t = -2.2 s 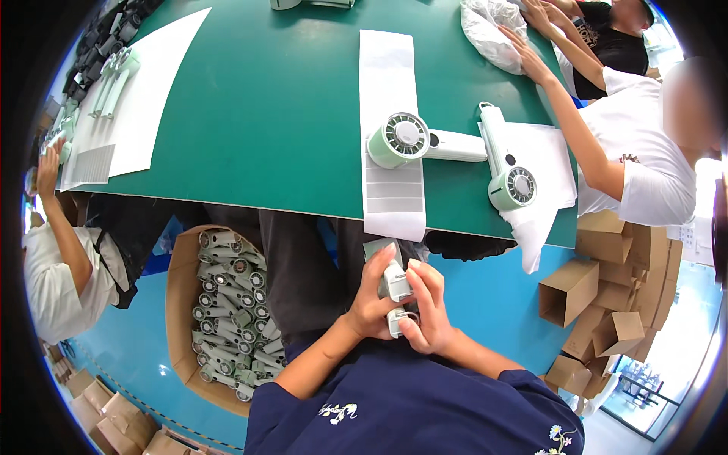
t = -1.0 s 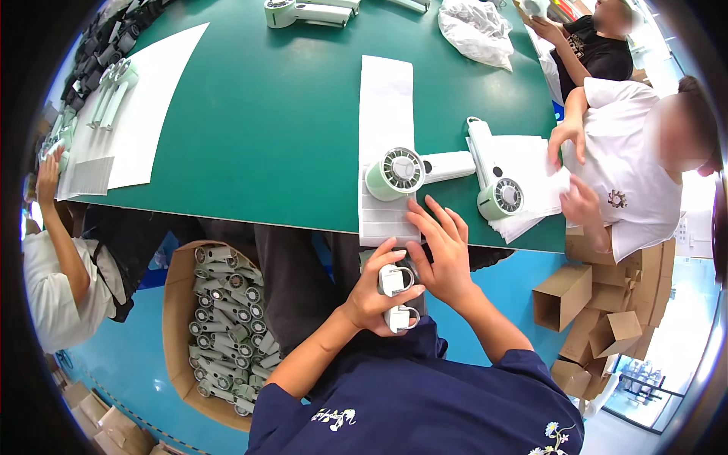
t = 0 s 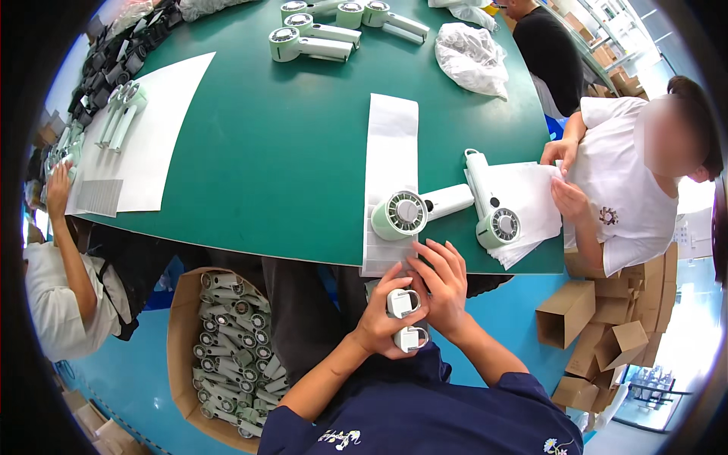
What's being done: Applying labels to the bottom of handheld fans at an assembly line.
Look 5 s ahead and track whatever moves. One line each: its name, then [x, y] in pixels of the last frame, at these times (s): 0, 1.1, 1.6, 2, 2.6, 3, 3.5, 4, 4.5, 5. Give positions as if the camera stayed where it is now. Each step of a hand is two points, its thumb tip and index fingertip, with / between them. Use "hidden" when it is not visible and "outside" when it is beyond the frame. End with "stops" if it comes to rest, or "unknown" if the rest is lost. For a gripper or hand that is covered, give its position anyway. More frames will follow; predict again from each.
pair of mint green handheld fans: [403, 317] [404, 318] [408, 334] [410, 331] stops
left hand: [418, 338]/[426, 312] [419, 344]/[427, 313] [418, 356]/[426, 332] [422, 349]/[426, 328] [423, 350]/[426, 329] [424, 353]/[428, 327] [423, 352]/[427, 328] [422, 351]/[428, 327] [423, 352]/[428, 324] [427, 354]/[429, 322]
right hand: [414, 274]/[412, 258] [415, 277]/[418, 269] [425, 324]/[422, 315] [417, 320]/[416, 314] [417, 318]/[415, 310] [419, 320]/[415, 311] [414, 312]/[415, 305] [422, 312]/[419, 303] [419, 365]/[423, 357] [420, 358]/[420, 351]

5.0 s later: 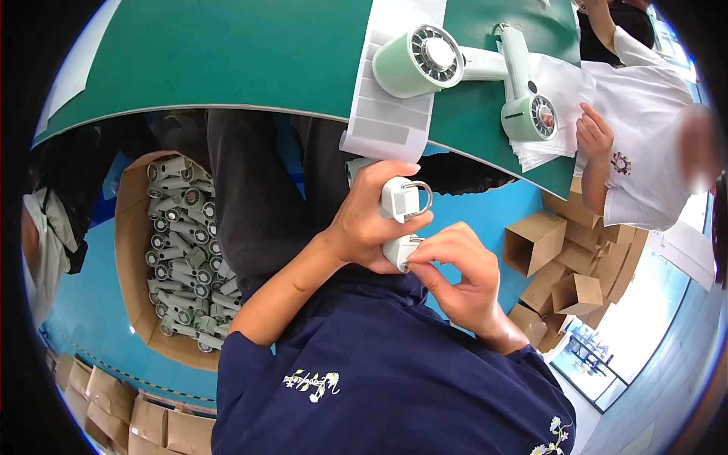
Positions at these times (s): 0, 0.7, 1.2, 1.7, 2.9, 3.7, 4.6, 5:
pair of mint green handheld fans: [399, 222] [400, 220] [400, 224] [399, 217] outside hidden hidden hidden
mint green handheld fan: hidden hidden hidden hidden hidden hidden [235, 295] [250, 254]
left hand: [417, 259]/[426, 217] [414, 254]/[427, 216] [414, 255]/[425, 219] [411, 245]/[419, 217] outside unknown
right hand: [412, 265]/[416, 257] [408, 257]/[412, 251] [406, 260]/[408, 248] [382, 282]/[398, 242] [408, 142]/[411, 134] [426, 133]/[428, 121] [494, 107]/[516, 92] [489, 104]/[508, 89]

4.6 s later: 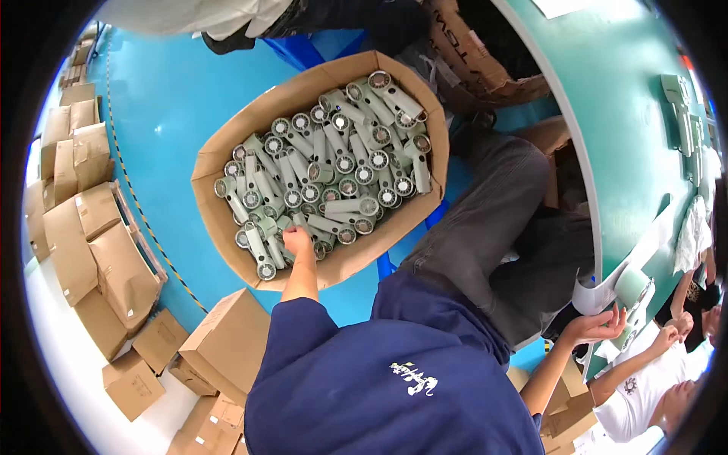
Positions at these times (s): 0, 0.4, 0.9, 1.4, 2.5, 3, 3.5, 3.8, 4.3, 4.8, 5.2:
mint green handheld fan: [301, 225] [344, 210] [350, 201] [324, 214] [516, 340] [515, 335] [535, 348] [536, 340] [530, 338] [503, 347] [507, 347]
mint green handheld fan: hidden hidden hidden hidden [526, 348] [528, 357] [565, 357] [570, 352] [577, 339] [546, 324] [528, 312]
left hand: [300, 224]/[296, 226] [345, 195]/[329, 210] [349, 189]/[339, 202] [339, 206]/[325, 213] [493, 366]/[512, 362] [521, 348]/[508, 332] [526, 377]/[532, 352] [535, 369]/[533, 341] [519, 363]/[547, 334] [514, 350]/[534, 335] [517, 345]/[540, 339]
right hand: [612, 311]/[624, 313] [612, 309]/[623, 308] [613, 315]/[621, 307] [599, 314]/[606, 308] [541, 339]/[541, 325] [557, 363]/[553, 331] [578, 374]/[591, 353] [584, 372]/[596, 353] [586, 352]/[594, 331] [571, 336]/[577, 315] [571, 293]/[593, 288]

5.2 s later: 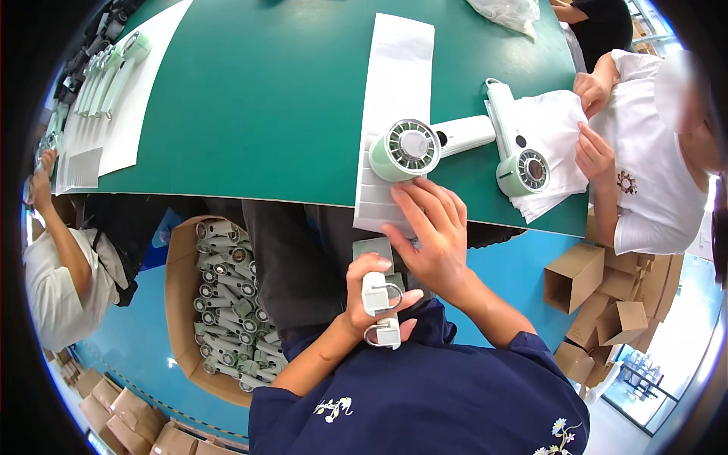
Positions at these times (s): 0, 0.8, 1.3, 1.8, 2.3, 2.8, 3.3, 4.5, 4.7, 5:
mint green handheld fan: [386, 330] [394, 294] [405, 320] [413, 310] stops
mint green handheld fan: [377, 284] [398, 245] [402, 275] [408, 264] [409, 261] [409, 261] [411, 261] [411, 263] stops
small grey label: hidden [410, 202] [433, 266] [411, 271] [411, 267] [410, 268] hidden hidden hidden hidden
left hand: [413, 312]/[415, 293] [411, 302]/[431, 261] [416, 310]/[432, 285] [422, 303]/[428, 278] [424, 301]/[429, 276] [423, 301]/[429, 276] [423, 300]/[429, 276] [427, 300]/[433, 274] stops
right hand: [396, 226]/[401, 199] [414, 224]/[415, 212] [448, 264]/[447, 251] [418, 279]/[415, 269] [418, 274]/[414, 262] [418, 270]/[413, 261] [422, 273]/[418, 266] [415, 270]/[420, 258] [419, 266]/[425, 258] [440, 254]/[445, 247]

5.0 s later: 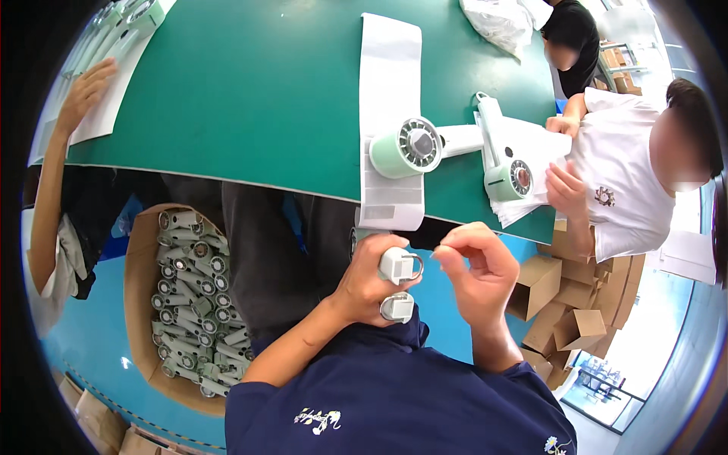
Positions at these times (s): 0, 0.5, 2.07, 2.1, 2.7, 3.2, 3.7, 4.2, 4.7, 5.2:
mint green handheld fan: [397, 307] [397, 306] [397, 305] [397, 305] [397, 306] [384, 321] [268, 54] outside outside outside
mint green handheld fan: [395, 264] [394, 261] [394, 260] [394, 260] [394, 260] [387, 275] [278, 7] outside outside outside
left hand: [404, 296]/[417, 275] [406, 299]/[416, 274] [410, 300]/[417, 275] [410, 300]/[417, 275] [409, 300]/[418, 276] [396, 312]/[409, 291] [297, 58]/[314, 33] outside [136, 217]/[132, 213] [260, 328]/[258, 334]
right hand: [429, 250]/[435, 242] [417, 309]/[417, 300] [415, 312]/[416, 305] [415, 312]/[416, 305] [412, 310]/[411, 302] [438, 278]/[440, 258] [434, 210]/[431, 204] [442, 196]/[440, 190] [464, 181]/[463, 173] [494, 159]/[493, 150]

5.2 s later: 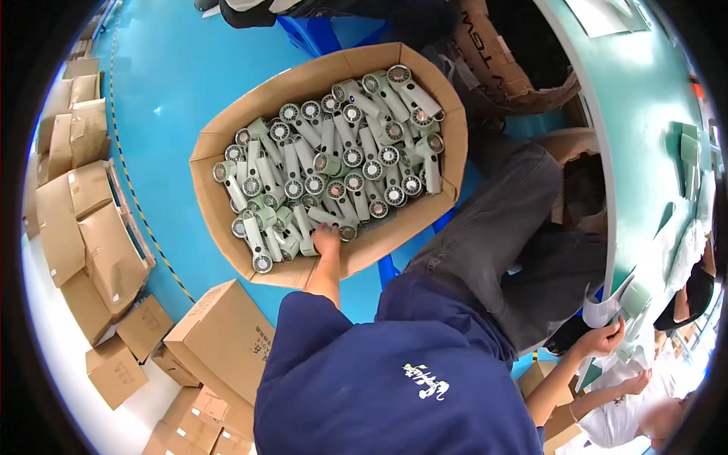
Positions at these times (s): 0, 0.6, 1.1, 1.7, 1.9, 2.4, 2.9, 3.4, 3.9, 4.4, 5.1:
mint green handheld fan: [330, 221] [329, 201] [307, 210] [477, 306] [524, 350] [524, 365] [539, 351] [537, 355] [523, 347] [519, 356] [540, 341]
mint green handheld fan: [305, 230] [305, 230] [315, 239] [577, 369] [587, 375] [583, 375] [602, 361] [607, 346] [614, 344] [592, 346] [597, 327]
left hand: [333, 223]/[324, 224] [337, 195]/[326, 199] [316, 219]/[300, 211] [472, 363]/[494, 350] [520, 365]/[537, 359] [525, 376]/[540, 365] [537, 384]/[538, 348] [531, 391]/[541, 352] [525, 364]/[537, 349] [521, 360]/[550, 347] [540, 345]/[570, 334]
right hand: [618, 323]/[621, 317] [625, 319]/[628, 311] [616, 335]/[618, 324] [496, 417]/[505, 390] [544, 364]/[566, 346] [546, 370]/[558, 358] [573, 368]/[586, 363] [567, 339]/[586, 342] [567, 331]/[590, 327] [551, 345]/[578, 334] [578, 302]/[593, 299]

